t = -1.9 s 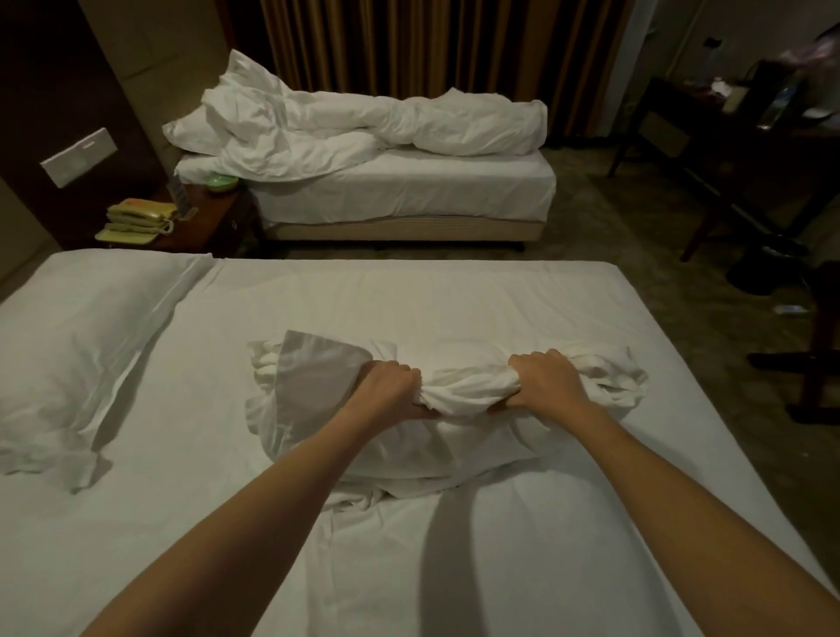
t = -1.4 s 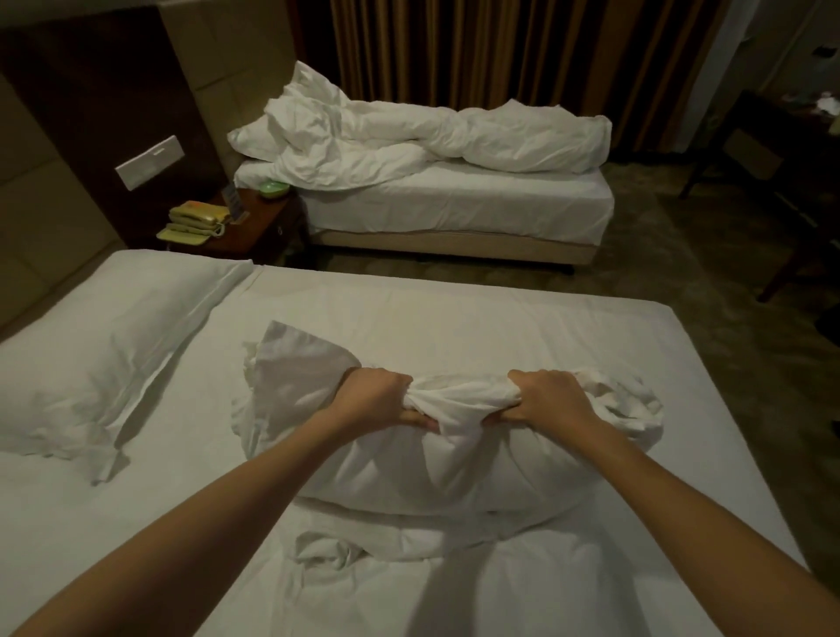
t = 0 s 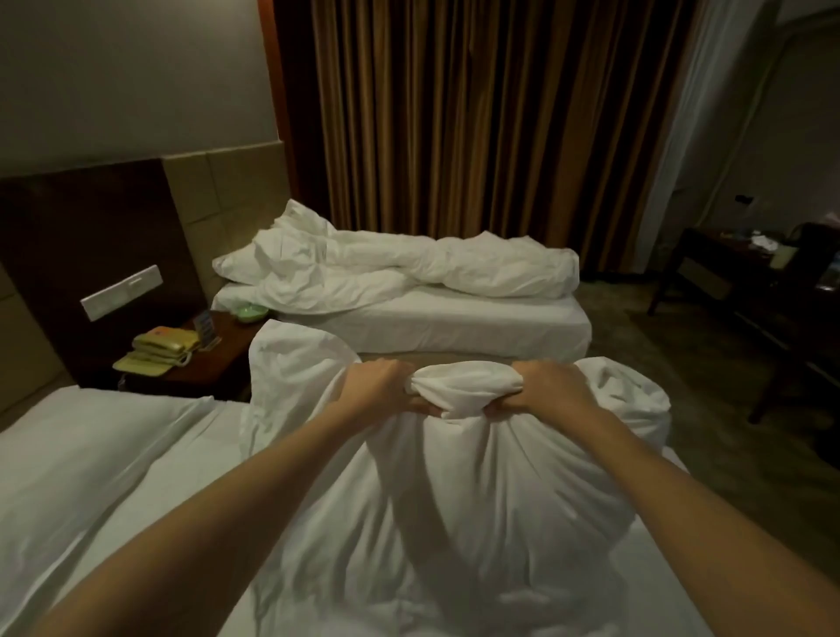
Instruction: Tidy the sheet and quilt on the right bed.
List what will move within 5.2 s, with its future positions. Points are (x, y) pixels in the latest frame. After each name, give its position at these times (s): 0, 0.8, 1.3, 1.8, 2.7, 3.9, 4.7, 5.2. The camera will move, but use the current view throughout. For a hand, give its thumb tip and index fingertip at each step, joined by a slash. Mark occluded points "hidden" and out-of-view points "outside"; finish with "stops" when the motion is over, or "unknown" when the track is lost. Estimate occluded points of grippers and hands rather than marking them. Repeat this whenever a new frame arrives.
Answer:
white pillow with loose pillowcase: (453, 493) outside outside outside outside outside outside outside
left hand: (444, 413)/(423, 375) outside/(387, 592) outside outside outside outside outside outside
right hand: (482, 412)/(506, 384) (500, 624)/(525, 549) outside outside outside outside outside outside

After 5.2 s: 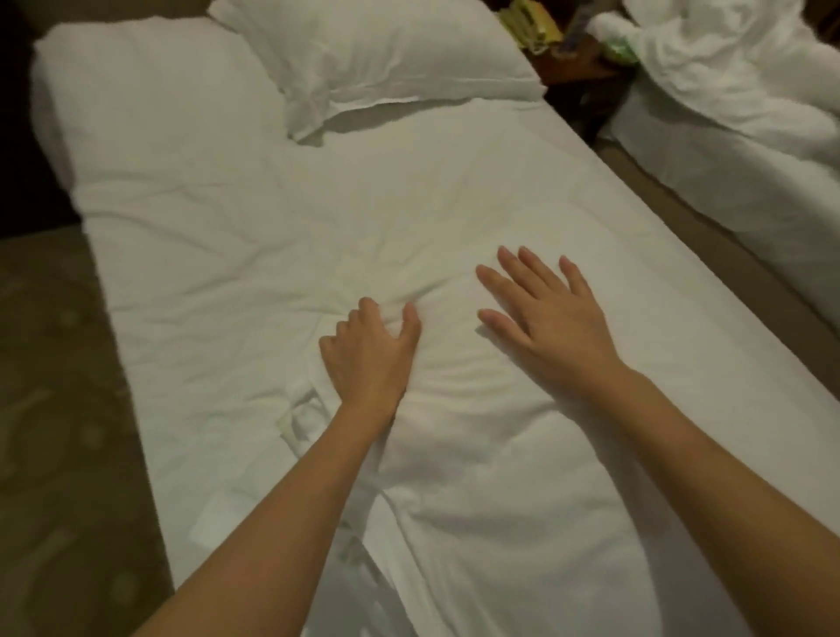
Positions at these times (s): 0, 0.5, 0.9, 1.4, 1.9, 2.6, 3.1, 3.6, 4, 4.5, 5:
white pillow with loose pillowcase: (564, 453) (521, 437) (498, 429) (504, 435) (482, 423) (558, 385) (624, 274) (520, 321) (559, 312) (596, 315) (578, 305)
left hand: (406, 303)/(378, 321) (367, 376)/(348, 409) (345, 392)/(345, 415) (363, 381)/(327, 385) (364, 375)/(339, 412) (442, 306)/(392, 341) (601, 146)/(532, 163) (410, 241)/(387, 260) (497, 186)/(493, 186) (518, 226)/(510, 240) (507, 241)/(500, 246)
right hand: (485, 307)/(479, 262) (390, 340)/(418, 326) (377, 354)/(392, 336) (378, 342)/(393, 332) (389, 324)/(405, 328) (498, 267)/(499, 283) (678, 149)/(655, 175) (469, 217)/(473, 217) (550, 188)/(549, 178) (554, 212)/(551, 209) (544, 221)/(571, 234)

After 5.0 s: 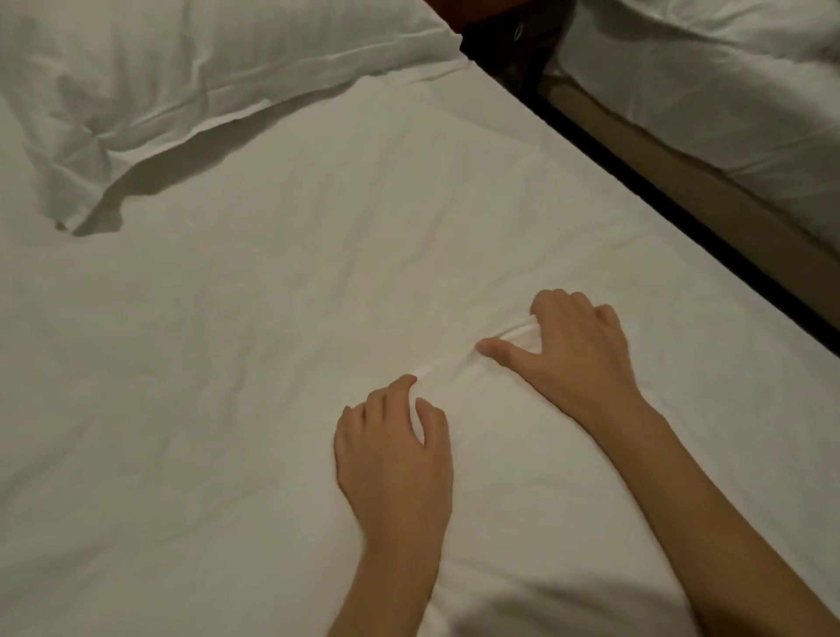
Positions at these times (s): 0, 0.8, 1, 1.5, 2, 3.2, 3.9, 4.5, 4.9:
white pillow with loose pillowcase: (564, 519) (535, 534) (518, 543) (481, 568) (433, 562) (465, 461) (543, 503) (556, 524) (557, 532)
left hand: (418, 402)/(415, 385) (413, 404)/(415, 376) (440, 420)/(449, 362) outside unknown
right hand: (478, 340)/(531, 332) (477, 343)/(484, 320) (500, 337)/(508, 303) outside/(835, 616) outside outside outside unknown

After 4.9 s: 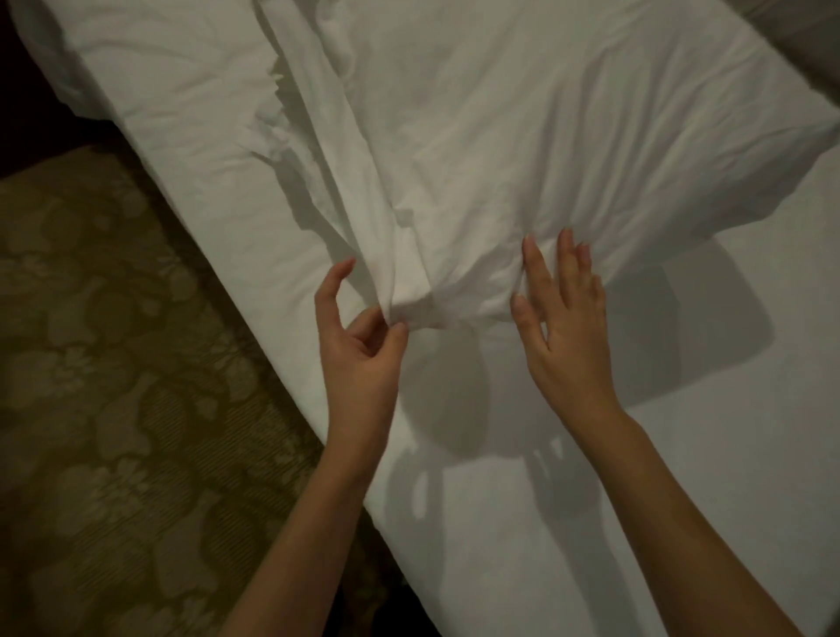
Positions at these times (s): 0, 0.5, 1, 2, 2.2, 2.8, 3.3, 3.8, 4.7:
white pillow with loose pillowcase: (532, 112) (540, 109) (542, 93) (521, 135) stops
left hand: (411, 318)/(363, 260) (424, 303)/(378, 286) (399, 335)/(401, 293) outside unknown
right hand: (516, 292)/(534, 236) (490, 294)/(509, 234) (483, 307)/(501, 243) outside unknown

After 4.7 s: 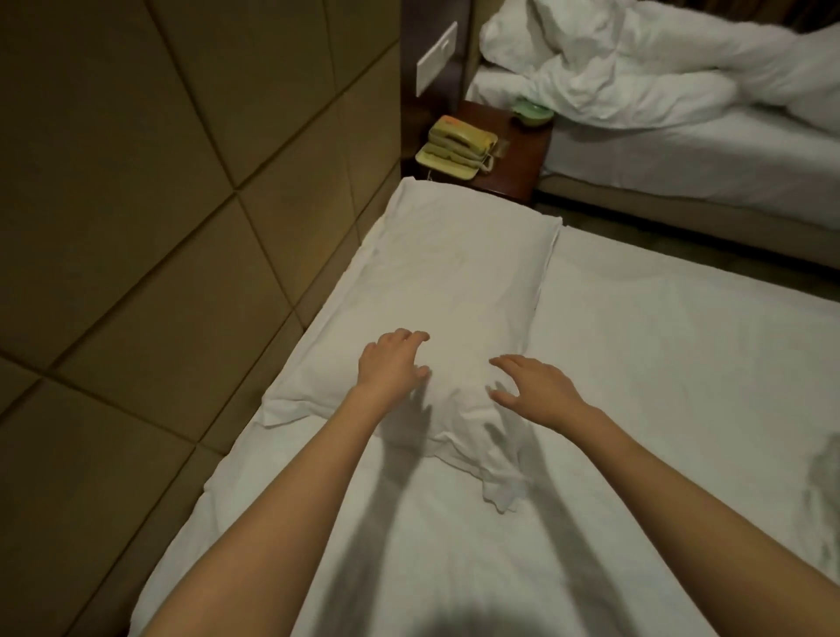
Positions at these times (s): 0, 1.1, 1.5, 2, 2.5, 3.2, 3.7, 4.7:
white pillow with flanged border: (433, 309) (423, 315) (426, 330) (436, 421) (516, 489) (491, 456) (485, 461) (614, 322)
left hand: (424, 362)/(424, 330) (395, 336)/(387, 322) (403, 349)/(403, 361) (448, 477)/(443, 489) (604, 580)/(598, 564) (521, 455)/(526, 448) (533, 442)/(529, 443) (752, 151)/(740, 161)
right hand: (489, 388)/(489, 355) (412, 352)/(416, 326) (437, 364)/(435, 352) (487, 474)/(479, 464) (655, 565)/(640, 544) (543, 508)/(563, 485) (562, 502)/(568, 511) (828, 204)/(834, 207)

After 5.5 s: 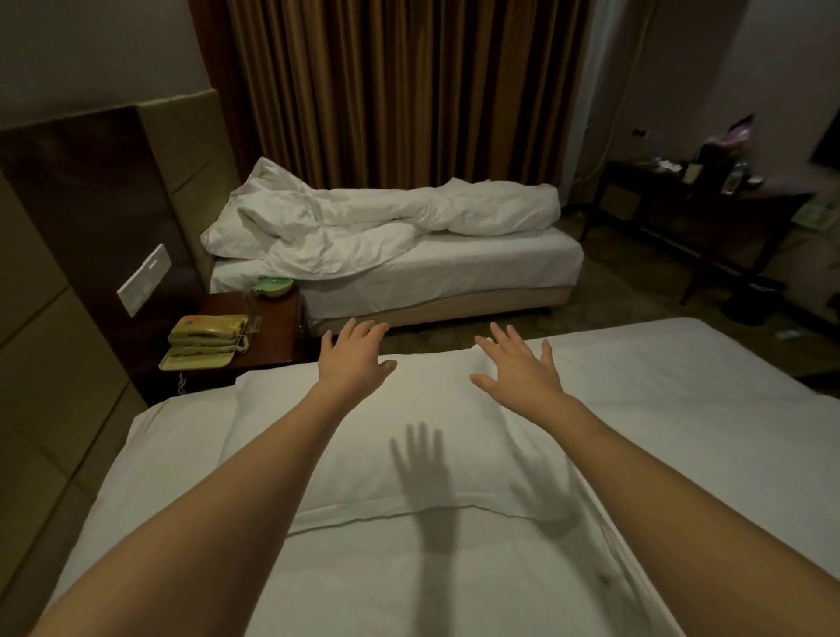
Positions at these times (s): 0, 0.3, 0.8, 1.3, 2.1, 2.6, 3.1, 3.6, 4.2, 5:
white pillow with loose pillowcase: (709, 506) (709, 506) (709, 506) (709, 506) (709, 506) (709, 506) (709, 506) (709, 506) (671, 503) (661, 511)
left hand: (394, 355)/(385, 318) (454, 378)/(437, 326) outside/(790, 423) outside outside/(799, 348) (804, 423)/(748, 390) (665, 514)/(630, 519) (648, 553)/(626, 561) (602, 574)/(581, 589) (612, 582)/(620, 600)
right hand: (471, 369)/(477, 329) (574, 401)/(574, 346) outside outside outside outside/(810, 349) (679, 474)/(642, 456) (601, 506)/(569, 496) (612, 541)/(566, 533) (610, 563)/(579, 555)

